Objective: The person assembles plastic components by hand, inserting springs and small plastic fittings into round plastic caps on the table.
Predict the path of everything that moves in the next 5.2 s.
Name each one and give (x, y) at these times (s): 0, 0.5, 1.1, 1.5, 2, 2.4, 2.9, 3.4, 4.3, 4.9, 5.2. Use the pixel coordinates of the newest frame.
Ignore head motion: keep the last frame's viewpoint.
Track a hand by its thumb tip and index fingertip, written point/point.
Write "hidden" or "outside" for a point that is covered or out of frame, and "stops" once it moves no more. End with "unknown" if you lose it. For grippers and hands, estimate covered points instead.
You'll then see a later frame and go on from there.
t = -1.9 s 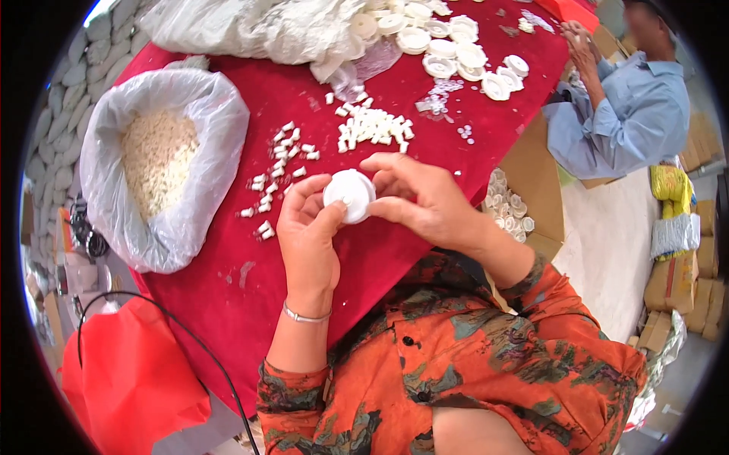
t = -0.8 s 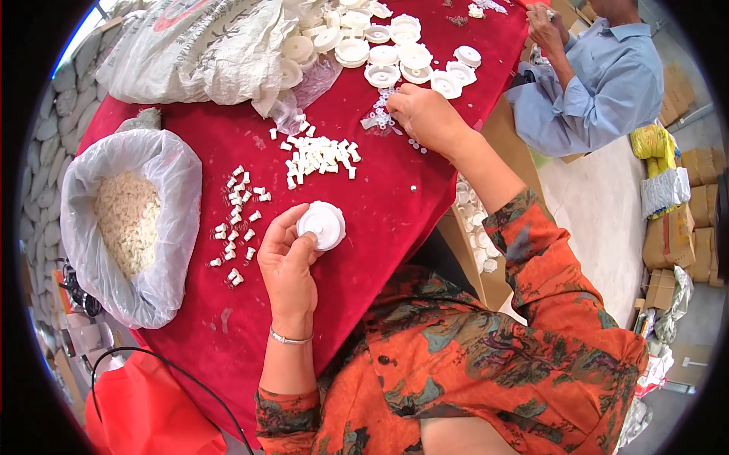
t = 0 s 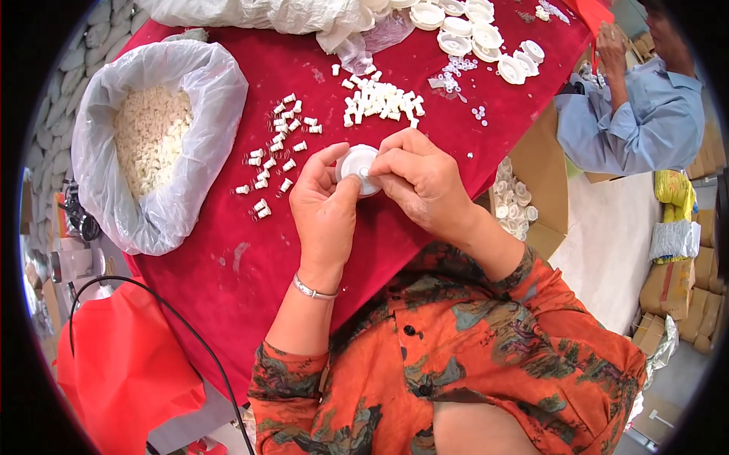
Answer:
round white plastic cap: (360, 169) (353, 168) (359, 182) (472, 192) hidden hidden hidden hidden hidden hidden hidden
round white plastic cap: (363, 17) (363, 17) (363, 17) (363, 17) (363, 17) (368, 41) (244, 165) (285, 155) (323, 159) (343, 168) (356, 179)
small translucent washer: (389, 149) (361, 171) (368, 183) hidden hidden hidden hidden hidden hidden hidden hidden
white plastic fitting with spring: (314, 130) (314, 130) (314, 130) (314, 130) (314, 130) (314, 130) (314, 129) (320, 150) (327, 164) hidden hidden
left hand: (354, 178)/(348, 146) (354, 178)/(344, 145) (358, 184)/(355, 152) (407, 211)/(408, 169) (369, 186)/(376, 171) (354, 180)/(359, 162) (244, 169)/(233, 145) (285, 169)/(263, 133) (328, 180)/(325, 136) (338, 188)/(344, 149) (316, 163)/(356, 157)
right hand: (378, 180)/(381, 173) (377, 179)/(382, 172) (386, 176)/(384, 168) (483, 190)/(469, 173) (392, 41)/(392, 38) (390, 63)/(387, 57) (329, 130)/(330, 123) (336, 155)/(341, 145) (334, 170)/(345, 163) (345, 174)/(359, 153) (361, 187)/(371, 168)

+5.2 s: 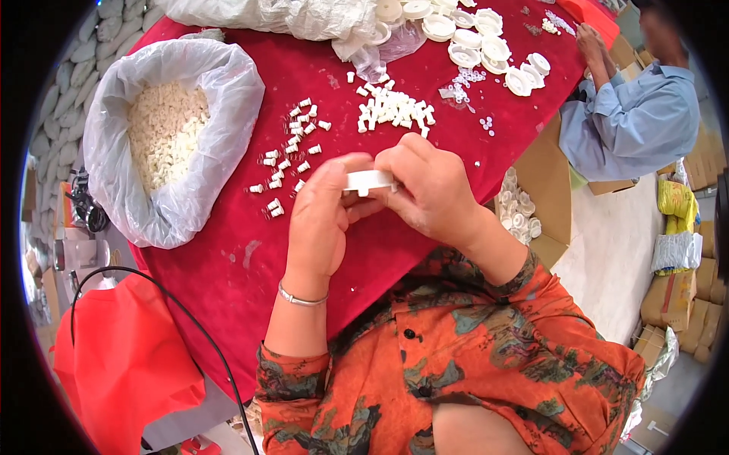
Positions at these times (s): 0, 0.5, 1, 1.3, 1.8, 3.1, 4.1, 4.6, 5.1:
round white plastic cap: (370, 181) (376, 199) (374, 180) (381, 188) (382, 182) (370, 178) hidden hidden hidden
round white plastic cap: (378, 32) (378, 32) (378, 32) (378, 32) (378, 32) (378, 32) (378, 32) (344, 124) (270, 152)
small translucent washer: hidden hidden hidden hidden (466, 101) (376, 181) hidden hidden hidden
left hand: (331, 165)/(369, 161) (358, 193)/(374, 170) (364, 187)/(357, 152) (368, 199)/(367, 160) (366, 191)/(364, 155) (366, 185)/(358, 154) (368, 186)/(373, 170) (321, 161)/(335, 150) (263, 167)/(259, 150)
right hand: (374, 189)/(384, 171) (390, 206)/(393, 194) (395, 181)/(383, 155) (399, 183)/(390, 163) (471, 102)/(471, 99) (388, 193)/(392, 182) (412, 54)/(412, 51) (382, 137)/(377, 132) (339, 123)/(345, 118)

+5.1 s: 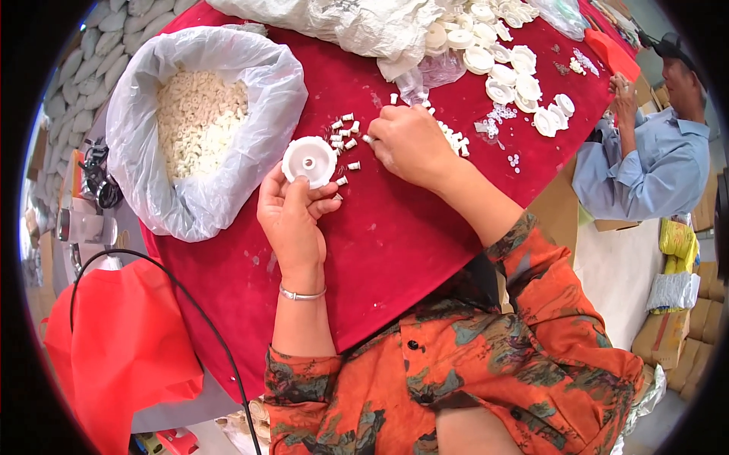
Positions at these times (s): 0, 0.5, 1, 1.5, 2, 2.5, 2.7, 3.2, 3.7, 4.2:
round white plastic cap: (309, 163) (370, 169) (375, 174) (380, 180) stops
white plastic fitting with spring: (368, 139) (377, 177) (379, 179) (379, 182) (380, 183) (383, 184) (385, 184) (387, 189) (388, 186) (387, 182)
left hand: (300, 176)/(296, 158) (360, 186)/(353, 160) (364, 191)/(361, 163) (366, 196)/(368, 165) stops
right hand: (376, 143)/(382, 139) (387, 189)/(395, 185) (388, 188)/(394, 186) (386, 185)/(396, 181) (388, 189)/(392, 182) (392, 188)/(404, 170) (390, 193)/(397, 183) (395, 197)/(402, 189) (396, 194)/(402, 187) (396, 190)/(399, 183)

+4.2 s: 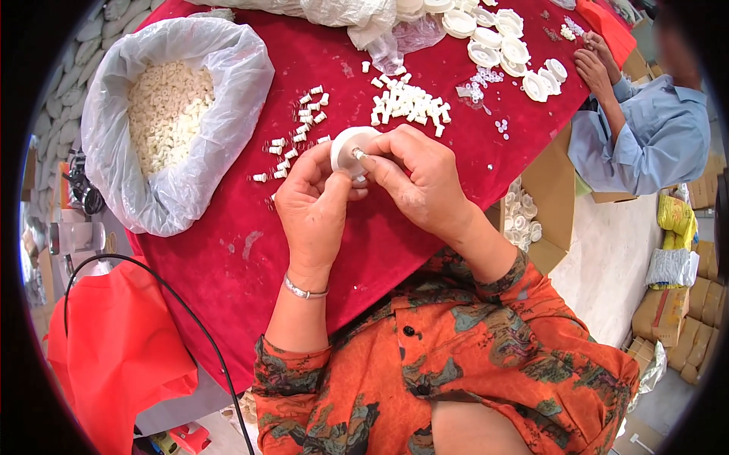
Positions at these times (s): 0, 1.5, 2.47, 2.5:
round white plastic cap: (357, 154) (385, 171) (385, 165) (382, 165)
white plastic fitting with spring: (359, 154) hidden (384, 168) (382, 167)
left hand: (341, 169)/(341, 142) (366, 186)/(375, 159) (375, 181)/(380, 151) (373, 181)/(378, 149)
right hand: (371, 162)/(374, 154) (392, 177)/(405, 158) (391, 169)/(399, 141) (391, 169)/(398, 140)

